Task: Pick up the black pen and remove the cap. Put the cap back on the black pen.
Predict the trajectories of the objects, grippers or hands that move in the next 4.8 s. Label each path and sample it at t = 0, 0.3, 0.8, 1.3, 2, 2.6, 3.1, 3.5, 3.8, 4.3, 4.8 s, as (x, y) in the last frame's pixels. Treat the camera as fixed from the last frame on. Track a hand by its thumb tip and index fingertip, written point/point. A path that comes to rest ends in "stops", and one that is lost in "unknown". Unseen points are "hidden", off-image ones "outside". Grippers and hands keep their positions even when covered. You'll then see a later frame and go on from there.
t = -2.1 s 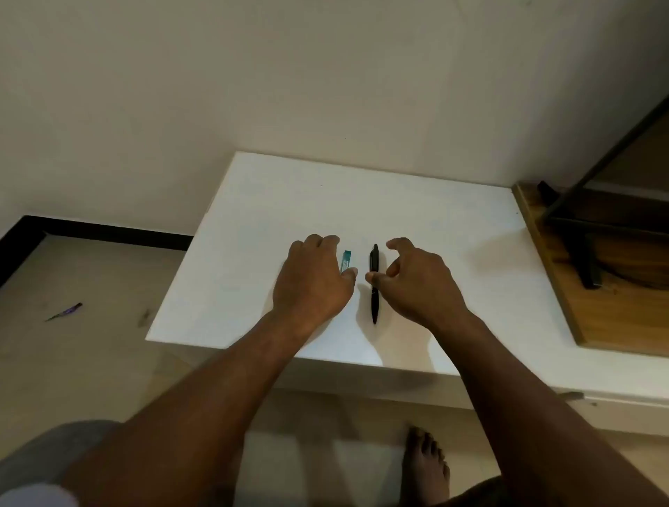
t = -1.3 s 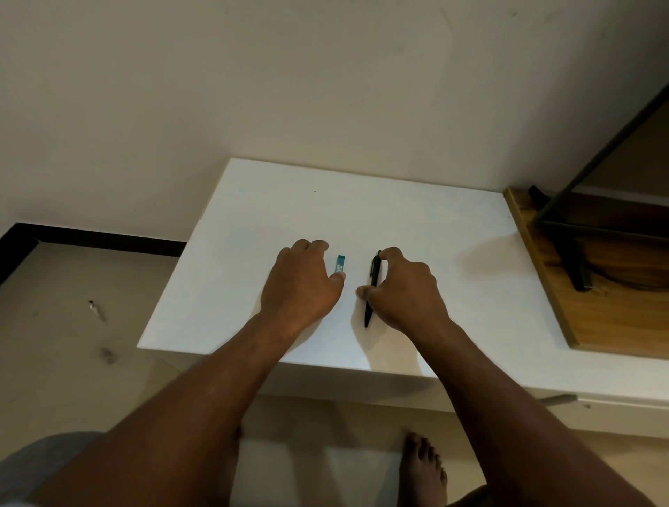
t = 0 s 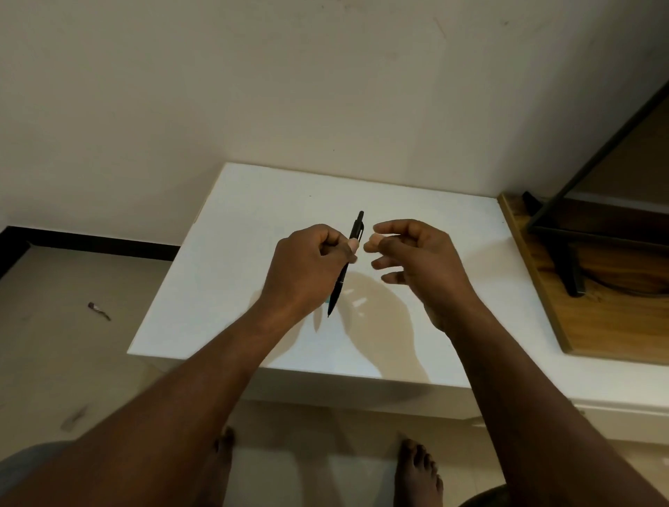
black mechanical pencil: (345, 268) (358, 269) (362, 268) (345, 267) (349, 267) (358, 271) (360, 275) (356, 276) (347, 282) stops
small black pencil cap: (361, 214) (386, 237) hidden hidden hidden hidden hidden (438, 278) (438, 278) (438, 278) hidden
tiny pencil eraser: hidden hidden hidden (376, 240) (381, 242) hidden hidden hidden hidden (416, 282) hidden
left hand: (353, 240)/(350, 254) (370, 258)/(362, 265) (369, 254)/(364, 264) (358, 258)/(348, 260) (363, 259)/(355, 252) (370, 268)/(361, 263) (374, 268)/(365, 271) (363, 262)/(359, 274) (357, 256)/(352, 273) (356, 252)/(351, 268) (350, 251)/(348, 266)
right hand: (379, 234)/(378, 230) (386, 225)/(382, 241) (396, 225)/(394, 243) (442, 271)/(441, 276) (403, 237)/(402, 250) (390, 252)/(392, 257) (396, 249)/(398, 254) (433, 242)/(431, 248) (430, 269)/(421, 270) (441, 234)/(436, 238) (352, 278)/(355, 273)

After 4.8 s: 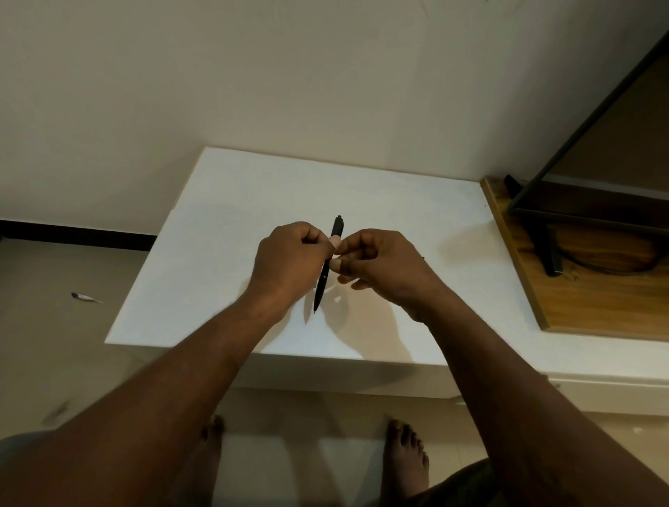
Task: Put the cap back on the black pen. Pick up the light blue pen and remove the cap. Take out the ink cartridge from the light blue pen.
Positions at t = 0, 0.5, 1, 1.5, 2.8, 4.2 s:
black mechanical pencil: (328, 262) (355, 268) (356, 281) stops
light blue lead case: hidden (315, 272) (315, 272) (313, 262) (344, 257) (327, 238)
left hand: (333, 234)/(331, 250) (323, 242)/(318, 250) (326, 264)/(302, 263) (308, 269)/(296, 275) (341, 244)/(355, 253) (337, 238)/(337, 223)
right hand: (335, 261)/(338, 256) (358, 268)/(362, 262) (354, 274)/(366, 258) (357, 251)/(374, 247) (364, 229)/(355, 226) (358, 233)/(348, 243)

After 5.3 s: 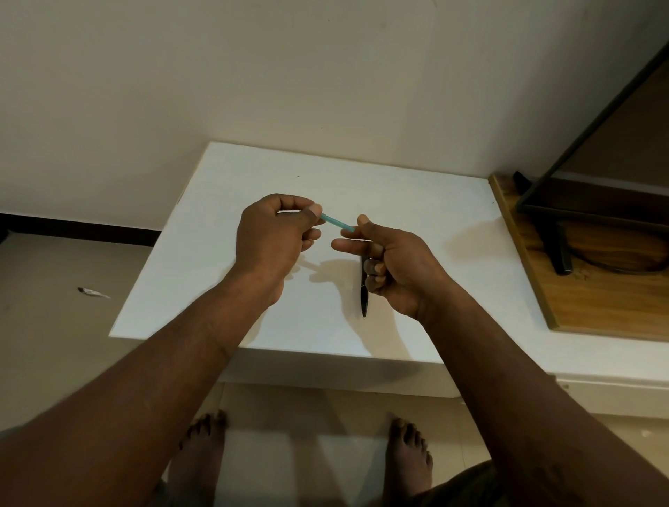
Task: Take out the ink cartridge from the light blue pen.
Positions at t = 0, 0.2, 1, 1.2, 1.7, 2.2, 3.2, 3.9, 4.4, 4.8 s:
light blue lead case: (331, 221) (330, 223) (328, 221) (325, 222) (323, 220) (324, 222) (307, 214) (329, 231) (333, 230) (328, 226)
small teal lead case cap: (352, 229) (350, 233) (349, 233) (348, 231) hidden hidden hidden hidden hidden (381, 265)
thin pencil lead: hidden hidden hidden hidden hidden hidden (357, 215) (344, 218) (337, 219) (332, 220)
left hand: (311, 206)/(310, 202) (309, 212)/(314, 200) (306, 210)/(309, 196) (304, 216)/(308, 201) (304, 218)/(306, 207) (307, 219)/(309, 210) (291, 214)/(294, 213) (327, 227)/(341, 222) (329, 227)/(338, 226) (324, 223)/(331, 221)
right hand: (362, 223)/(344, 238) (364, 226)/(347, 237) (364, 236)/(345, 238) (359, 238)/(345, 236) (358, 239)/(348, 238) (360, 239)/(353, 239) (385, 224)/(377, 228) (371, 229)/(359, 232) (364, 231)/(353, 235) (382, 260)/(370, 238)

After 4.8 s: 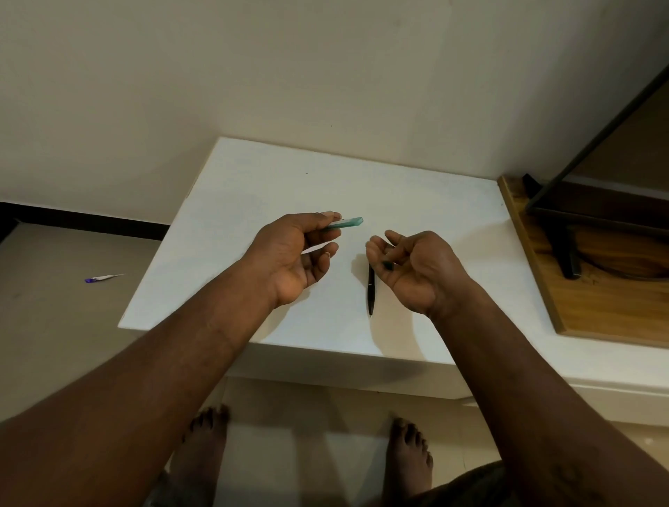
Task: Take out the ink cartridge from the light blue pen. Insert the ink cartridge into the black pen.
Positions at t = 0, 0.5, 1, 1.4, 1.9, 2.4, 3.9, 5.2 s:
light blue lead case: (338, 224) (333, 221) (331, 218) (330, 220) (330, 232) (334, 238) (334, 227) (298, 262)
small teal lead case cap: (389, 264) (381, 250) hidden hidden hidden (351, 242) (355, 231) (321, 253)
thin pencil lead: (341, 217) (334, 218) (332, 214) (331, 214) (328, 227) (328, 231) (329, 218) (297, 210)
left hand: (334, 220)/(341, 218) (325, 216)/(332, 215) (320, 212)/(327, 211) (317, 211)/(324, 212) (313, 219)/(319, 218) (312, 221)/(318, 219) (315, 209)/(320, 208) (282, 203)/(289, 203)
right hand: (390, 260)/(379, 237) (382, 250)/(376, 232) (386, 252)/(376, 233) (375, 223)/(369, 219) (361, 233)/(354, 232) (358, 243)/(354, 245) (364, 230)/(361, 232) (323, 244)/(324, 238)

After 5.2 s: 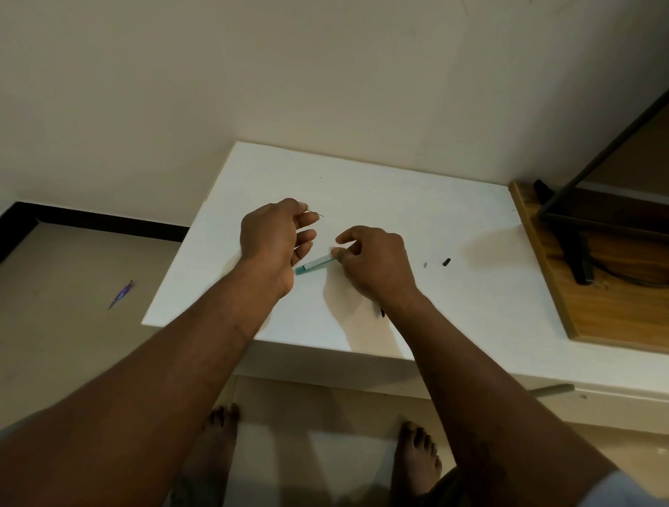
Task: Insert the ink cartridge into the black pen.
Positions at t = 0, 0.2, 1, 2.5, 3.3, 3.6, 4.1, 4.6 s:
black mechanical pencil: (383, 313) (383, 313) (383, 313) (407, 257) (409, 252) (408, 250) (407, 241) (407, 239)
thin pencil lead: (314, 213) (313, 214) hidden (439, 184) (435, 185) (431, 186) (424, 183) (420, 184)
left hand: (299, 206)/(306, 206) (301, 205)/(308, 209) (366, 222)/(367, 236) (386, 246)/(388, 255) (389, 245)/(389, 252) (387, 244)/(388, 250) (386, 235)/(390, 244) (386, 234)/(391, 242)
right hand: (337, 246)/(337, 241) (341, 233)/(343, 227) (385, 244)/(382, 231) (434, 198)/(426, 194) (431, 199)/(425, 193) (427, 199)/(422, 193) (418, 195)/(415, 194) (415, 197)/(412, 196)

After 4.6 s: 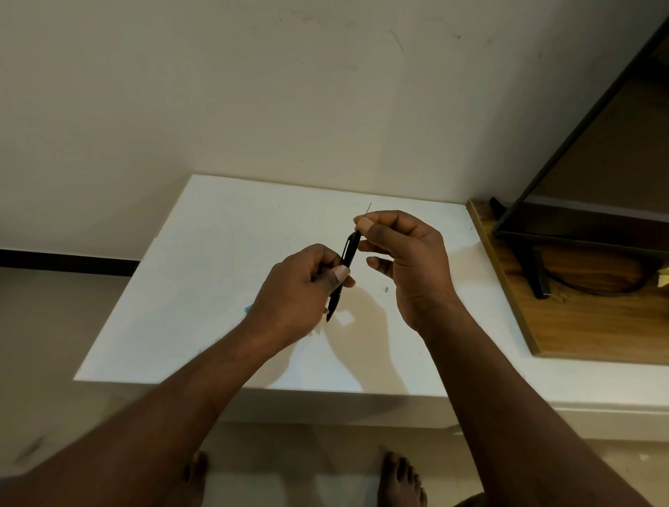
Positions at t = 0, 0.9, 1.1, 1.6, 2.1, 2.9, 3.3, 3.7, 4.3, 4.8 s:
black mechanical pencil: (342, 274) (343, 270) (339, 262) (339, 253) (340, 249) (346, 252) (341, 257) (333, 267) stops
thin pencil lead: (366, 212) (359, 211) (358, 210) (352, 200) (355, 200) (359, 202) (350, 209) (329, 223) (323, 230) hidden
left hand: (338, 263)/(343, 271) (338, 261)/(340, 268) (333, 254)/(336, 259) (338, 247)/(336, 247) (342, 260)/(335, 246) (329, 258)/(325, 223) (320, 235)/(323, 218) (310, 216)/(316, 217) (315, 218)/(319, 218) (316, 225)/(323, 225)
right hand: (362, 226)/(359, 225) (377, 218)/(359, 221) (376, 219)/(359, 217) (346, 238)/(342, 225) (344, 234)/(346, 215) (345, 235)/(350, 215) (337, 240)/(342, 223) (328, 253)/(329, 243) (323, 258)/(323, 248) (326, 257)/(325, 247)

